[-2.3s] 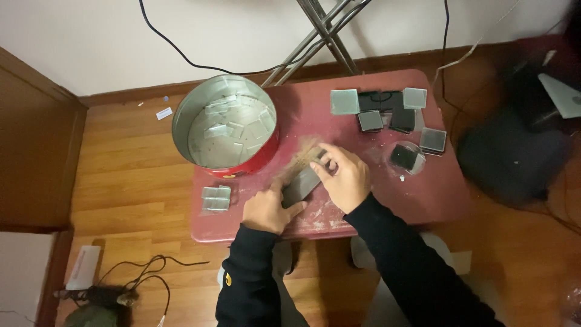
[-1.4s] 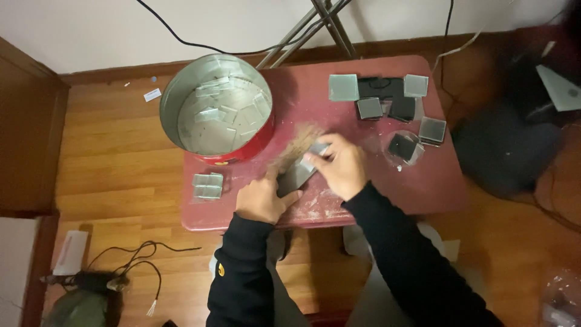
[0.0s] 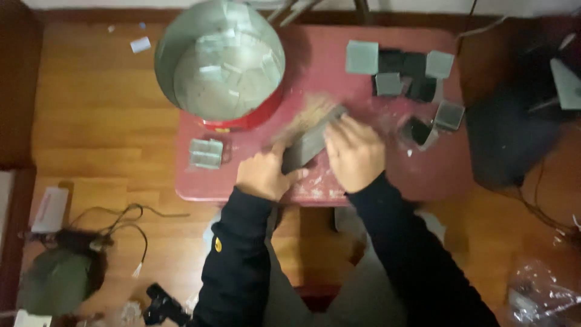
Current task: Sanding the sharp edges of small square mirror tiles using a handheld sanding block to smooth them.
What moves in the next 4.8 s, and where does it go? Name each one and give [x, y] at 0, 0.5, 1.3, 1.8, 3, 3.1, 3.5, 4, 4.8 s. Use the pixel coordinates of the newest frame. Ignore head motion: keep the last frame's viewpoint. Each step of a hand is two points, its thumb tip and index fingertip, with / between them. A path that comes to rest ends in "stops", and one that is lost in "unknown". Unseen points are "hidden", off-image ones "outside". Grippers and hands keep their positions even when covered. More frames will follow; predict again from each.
small clear rectangular glass tile: [334, 121] [318, 135] [329, 131] [334, 125] [325, 133] [334, 123] [328, 139] [330, 129] [333, 123]
right hand: [330, 132]/[326, 124] [307, 150]/[310, 134] [309, 147]/[315, 133] [324, 136]/[321, 129] [319, 143]/[318, 137] [323, 136]/[321, 129] [320, 147]/[318, 139] [321, 140]/[319, 135] [326, 135]/[324, 127]

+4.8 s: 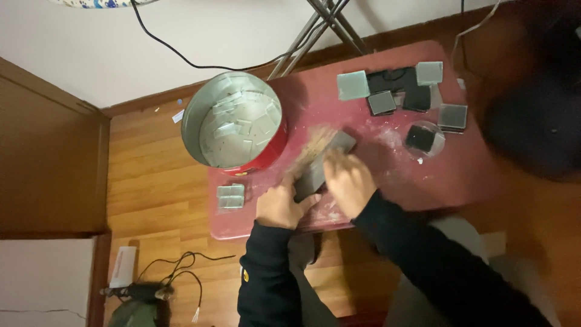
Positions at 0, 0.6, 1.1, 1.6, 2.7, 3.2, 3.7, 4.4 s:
small clear rectangular glass tile: [333, 154] [324, 165] [327, 159] [332, 156] [336, 152] [336, 151] [327, 164] [331, 155]
right hand: [329, 166]/[326, 160] [321, 174]/[317, 168] [316, 173]/[318, 163] [325, 170]/[323, 164] [327, 164]/[325, 158] [330, 165]/[326, 159] [322, 175]/[322, 164] [324, 168]/[320, 160]

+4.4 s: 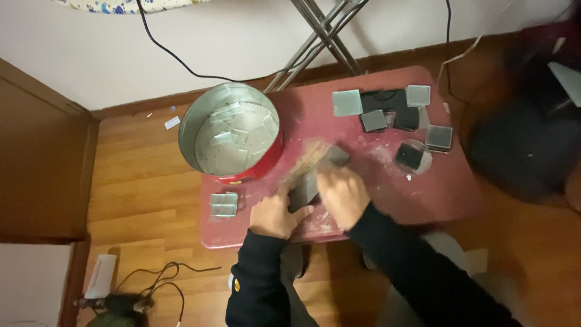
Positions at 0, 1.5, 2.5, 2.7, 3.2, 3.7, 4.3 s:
small clear rectangular glass tile: [325, 167] [346, 152] [317, 178] [317, 177] [313, 181] [310, 183] [307, 182]
left hand: [309, 211]/[291, 191] [315, 211]/[296, 189] [303, 190]/[304, 191] [284, 180]/[298, 185] [299, 187]/[300, 188] [297, 186]/[298, 188] [292, 185]/[296, 189]
right hand: [317, 179]/[314, 172] [348, 152]/[349, 147] [322, 174]/[320, 172] [322, 173]/[320, 171] [326, 168]/[315, 175] [325, 172]/[311, 178] [330, 178]/[311, 176]

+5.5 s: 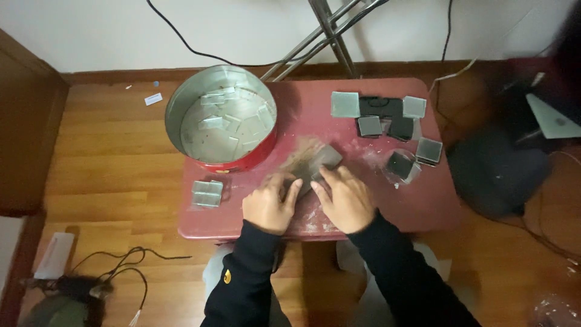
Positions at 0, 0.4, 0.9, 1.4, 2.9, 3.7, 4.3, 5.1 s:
small clear rectangular glass tile: [320, 172] [327, 173] [333, 165] [321, 177] [324, 177] [327, 171] [312, 183] [318, 181]
left hand: [300, 183]/[291, 181] [292, 184]/[285, 185] [305, 203]/[289, 183] stops
right hand: [317, 184]/[321, 170] [322, 189]/[323, 174] [326, 180]/[328, 168] [319, 187]/[317, 174] [316, 189]/[314, 177] [316, 188]/[315, 180] [312, 191]/[308, 179] [317, 194]/[314, 181]

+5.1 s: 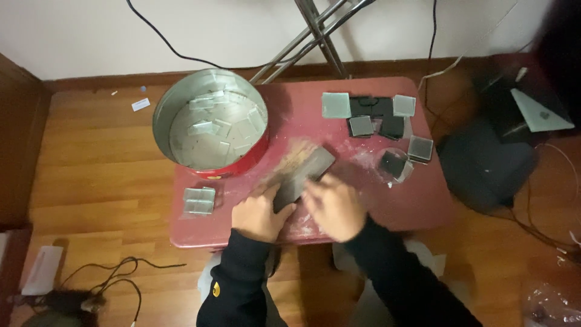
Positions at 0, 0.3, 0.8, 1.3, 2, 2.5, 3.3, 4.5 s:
small clear rectangular glass tile: [308, 183] [304, 186] [312, 180] [317, 170] [301, 184] [305, 183] [319, 171] [312, 182]
right hand: [307, 197]/[303, 184] [303, 195]/[300, 183] [304, 193]/[302, 183] [309, 185]/[308, 176] [303, 194]/[301, 184] [302, 192]/[301, 180] [309, 187]/[310, 179] [308, 191]/[306, 180]

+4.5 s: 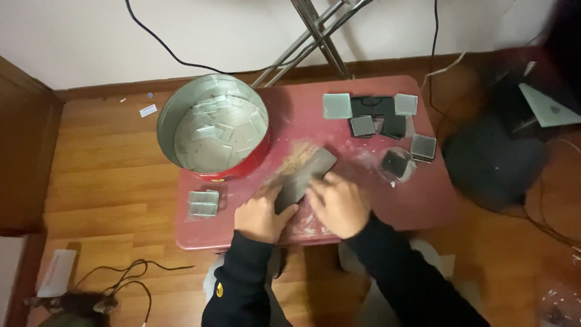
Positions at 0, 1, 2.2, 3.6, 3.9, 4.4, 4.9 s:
small clear rectangular glass tile: [314, 182] [315, 176] [307, 180] [316, 176] [314, 181] [317, 173] [298, 178]
right hand: [310, 191]/[308, 180] [306, 190]/[308, 180] [304, 189]/[306, 178] [307, 190]/[308, 179] [306, 193]/[307, 185] [310, 187]/[310, 177] [297, 186]/[294, 182]

